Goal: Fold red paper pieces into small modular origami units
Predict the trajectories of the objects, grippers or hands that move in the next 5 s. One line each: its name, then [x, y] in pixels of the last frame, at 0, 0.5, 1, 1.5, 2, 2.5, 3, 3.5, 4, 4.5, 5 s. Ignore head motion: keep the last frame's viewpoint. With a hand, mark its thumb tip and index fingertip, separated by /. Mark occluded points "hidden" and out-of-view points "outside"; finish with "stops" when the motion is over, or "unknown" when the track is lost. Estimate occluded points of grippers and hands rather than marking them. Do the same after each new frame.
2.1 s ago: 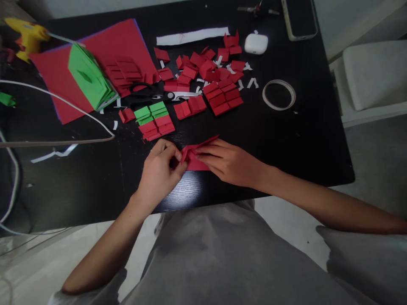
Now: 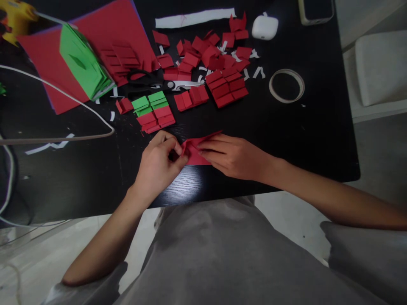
red origami paper: [198, 151] [197, 150] [195, 150] [195, 147] [194, 148] [196, 151] [197, 146] [198, 147] [198, 142] [198, 140] [203, 146]
left hand: [183, 153]/[180, 157] [183, 154]/[180, 158] [182, 154]/[180, 158] [183, 153]/[180, 157] [184, 151]/[179, 156] [185, 152]/[179, 157] [185, 158]/[178, 152] [197, 167]/[196, 151] [199, 164]/[197, 149] [199, 163]/[197, 148] [196, 160]/[194, 148]
right hand: [208, 157]/[198, 158] [209, 158]/[197, 157] [200, 157]/[189, 149] [197, 156]/[188, 145] [198, 157]/[190, 146] [207, 164]/[200, 159] [207, 163]/[199, 158] [215, 156]/[200, 152] [203, 125]/[207, 127] [222, 127]/[212, 130] [227, 138]/[211, 141]

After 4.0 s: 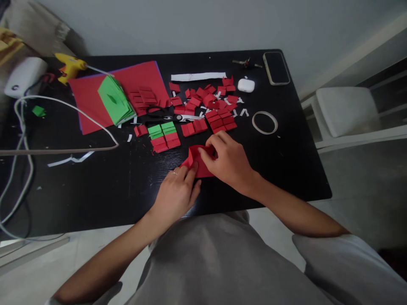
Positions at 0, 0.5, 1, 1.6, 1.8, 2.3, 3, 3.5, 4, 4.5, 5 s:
red origami paper: [199, 162] [199, 160] [203, 165] [206, 159] [206, 160] [209, 158] [208, 160] [206, 160] [207, 159] [205, 154] [202, 155]
left hand: [199, 180]/[197, 167] [199, 179]/[197, 167] [196, 177]/[194, 166] [201, 174]/[199, 161] [202, 173]/[199, 164] [204, 175]/[209, 161] [198, 181]/[212, 169] [196, 182]/[212, 171] [206, 179]/[214, 165] [207, 164]/[205, 161] [205, 165]/[203, 167]
right hand: [203, 148]/[206, 150] [218, 151]/[211, 153] [222, 160]/[209, 161] [217, 158]/[209, 156] [219, 161]/[212, 157] [220, 164]/[214, 163] [221, 170]/[210, 162] [222, 170]/[211, 162] [225, 167]/[214, 166] [219, 168]/[211, 167] [218, 170]/[213, 169]

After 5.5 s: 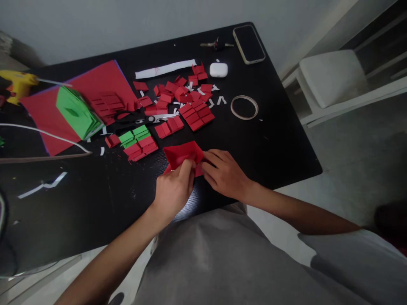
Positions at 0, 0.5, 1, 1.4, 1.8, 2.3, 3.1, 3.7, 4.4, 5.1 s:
red origami paper: [184, 158] [184, 159] [184, 160] [184, 161] [184, 165] [186, 168] [189, 168] stops
left hand: [192, 168]/[192, 167] [191, 172]/[195, 168] [188, 177]/[197, 168] [188, 178]/[195, 171] [187, 185]/[194, 173] [185, 186]/[192, 172] [183, 187]/[195, 172] [180, 187]/[194, 172] [180, 186]/[193, 171] [183, 191]/[190, 180]
right hand: [204, 169]/[199, 167] [204, 167]/[199, 165] [207, 167]/[196, 164] [202, 172]/[190, 164] [200, 173]/[192, 160] [205, 167]/[194, 164] [206, 172]/[195, 168] stops

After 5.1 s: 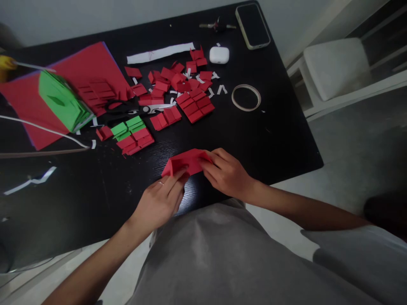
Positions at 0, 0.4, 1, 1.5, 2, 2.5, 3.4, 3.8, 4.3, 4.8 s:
left hand: [181, 186]/[188, 175] [182, 183]/[193, 168] [182, 185]/[196, 166] [182, 184]/[195, 171] [183, 184]/[194, 174] [179, 188]/[193, 173] [181, 184]/[186, 172] [179, 186]/[189, 167] [182, 185]/[187, 169] [182, 186]/[187, 174]
right hand: [205, 166]/[197, 162] [205, 166]/[197, 163] [203, 169]/[195, 158] [199, 171]/[192, 153] [197, 172]/[192, 153] [199, 170]/[193, 153] [200, 171]/[191, 162] [200, 172]/[190, 163] [192, 154]/[186, 124] [195, 154]/[179, 150]

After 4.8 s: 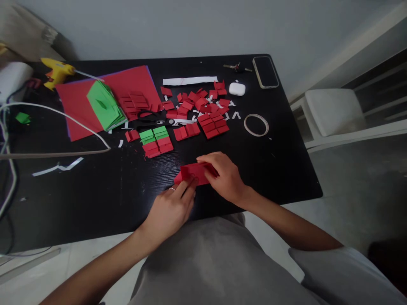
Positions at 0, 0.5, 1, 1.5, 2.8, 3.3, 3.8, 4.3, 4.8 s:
red origami paper: [195, 174] [193, 175] [194, 173] [194, 174] [193, 182] [195, 184] [192, 181] [192, 156] [192, 158]
left hand: [192, 193]/[197, 182] [184, 208]/[188, 209] [190, 186]/[192, 170] [187, 186]/[190, 176] [186, 169]/[187, 168] [192, 179]/[190, 173] [193, 174]/[188, 175] [187, 149]/[189, 147] [185, 149]/[186, 148]
right hand: [208, 166]/[196, 160] [211, 178]/[197, 175] [207, 183]/[196, 177] [205, 184]/[196, 175] [196, 174]/[196, 165] [198, 184]/[201, 176] [195, 178]/[196, 172] [198, 146]/[197, 145] [196, 151]/[195, 147]

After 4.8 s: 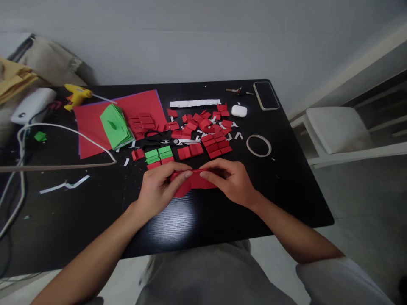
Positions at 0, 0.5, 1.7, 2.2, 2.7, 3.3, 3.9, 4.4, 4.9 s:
red origami paper: [195, 181] [195, 181] [194, 186] [194, 191] [191, 193] [189, 193] stops
left hand: [189, 173]/[190, 170] [186, 170]/[187, 170] [190, 175]/[190, 175] [193, 179]/[193, 179] [192, 178]/[193, 177] [192, 178]/[191, 179] [191, 176]/[188, 179] [188, 176]/[186, 180] [190, 176]/[190, 178]
right hand: [199, 175]/[199, 170] [199, 175]/[199, 167] [201, 172]/[199, 170] [201, 175]/[200, 177] [200, 177]/[199, 178] [198, 181]/[197, 181] [200, 178]/[198, 181] [201, 179]/[201, 183] [198, 183]/[199, 182]

